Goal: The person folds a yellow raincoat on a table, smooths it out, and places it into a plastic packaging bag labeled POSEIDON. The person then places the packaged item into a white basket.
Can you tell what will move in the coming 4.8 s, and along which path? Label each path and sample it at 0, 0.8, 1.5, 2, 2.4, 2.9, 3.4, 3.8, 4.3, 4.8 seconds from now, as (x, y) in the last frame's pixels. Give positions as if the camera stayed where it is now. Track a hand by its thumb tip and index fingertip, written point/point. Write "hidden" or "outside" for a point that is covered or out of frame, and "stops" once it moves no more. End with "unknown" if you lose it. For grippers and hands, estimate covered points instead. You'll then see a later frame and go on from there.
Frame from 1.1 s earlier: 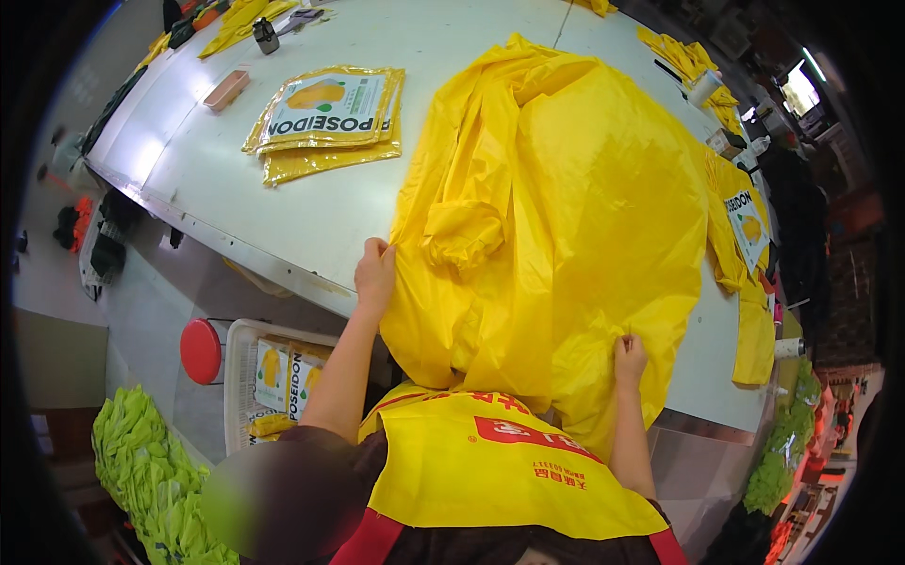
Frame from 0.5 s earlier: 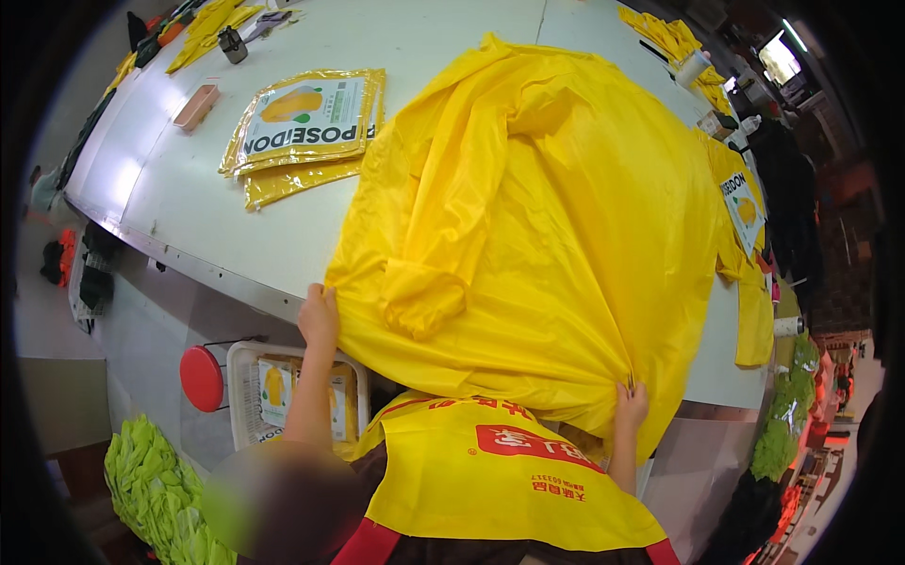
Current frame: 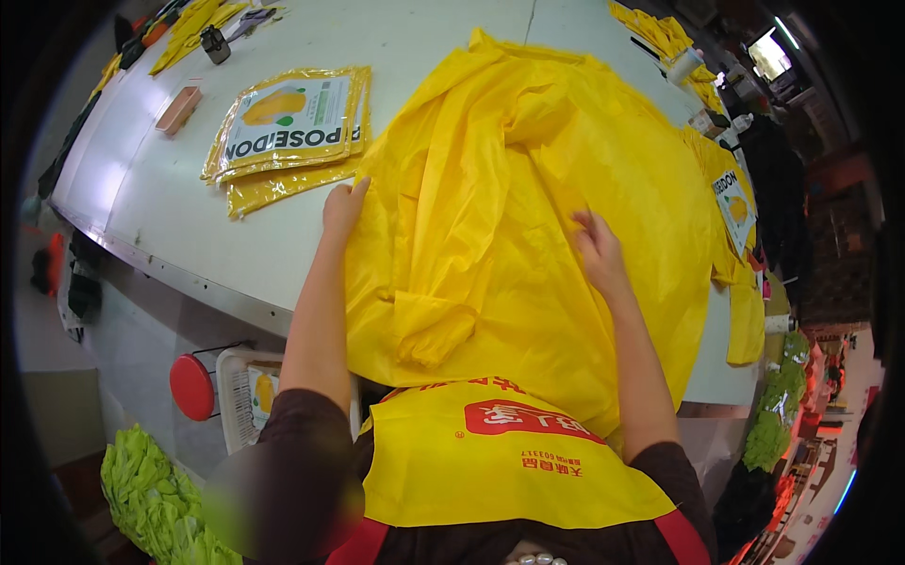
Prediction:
yellow raincoat: (526, 233) (499, 194) (509, 218) (514, 213) (506, 207) (514, 202) (516, 239) (523, 267) (547, 290) (556, 290)
small metal thread snips: (588, 220) (514, 265) (673, 196) (648, 210) (658, 203) (619, 242) (561, 293) (557, 318) (537, 325) (529, 336)
left hand: (366, 181)/(354, 197) (352, 166)/(346, 158) (459, 198)/(458, 179) (425, 153)/(413, 154) (426, 146)/(417, 153) (424, 212)/(419, 204) (423, 252)/(447, 261) (464, 336)/(462, 306) (420, 304)/(421, 278) (459, 307)/(474, 313)
right hand: (585, 236)/(577, 214) (518, 257)/(507, 247) (662, 191)/(657, 192) (637, 208)/(636, 214) (648, 199)/(646, 206) (569, 238)/(563, 224) (549, 298)/(549, 285) (532, 325)/(540, 316) (521, 337)/(526, 338) (512, 349)/(510, 325)

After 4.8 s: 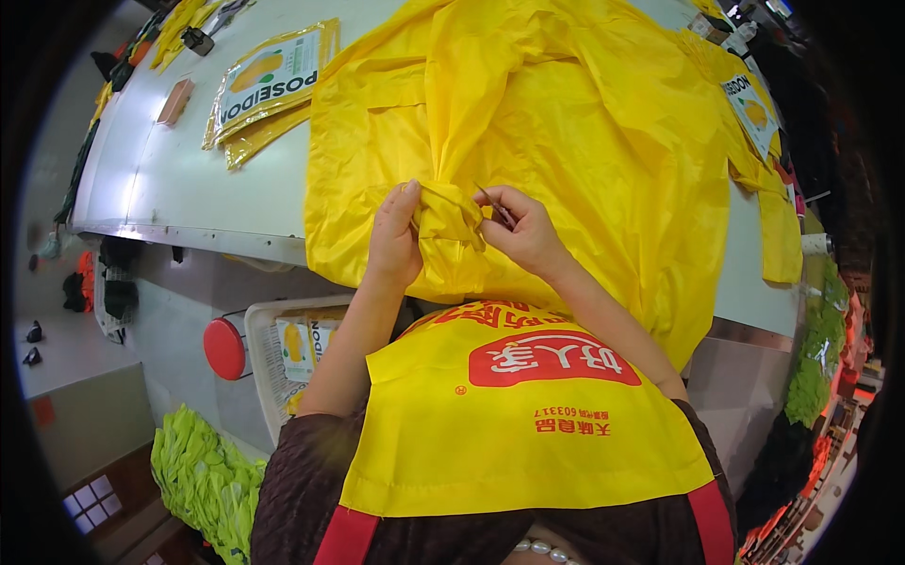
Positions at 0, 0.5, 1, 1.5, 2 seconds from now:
small metal thread snips: (498, 209) (508, 204) (523, 201) (556, 225) (592, 283)
left hand: (411, 183)/(429, 188) (410, 218)/(416, 232) (465, 221)/(475, 225) (488, 217)/(504, 225) (499, 198)/(511, 218)
right hand: (481, 224)/(475, 199) (489, 214)/(495, 224) (502, 215)/(505, 226) (518, 235)/(530, 212) (550, 321)/(552, 287)

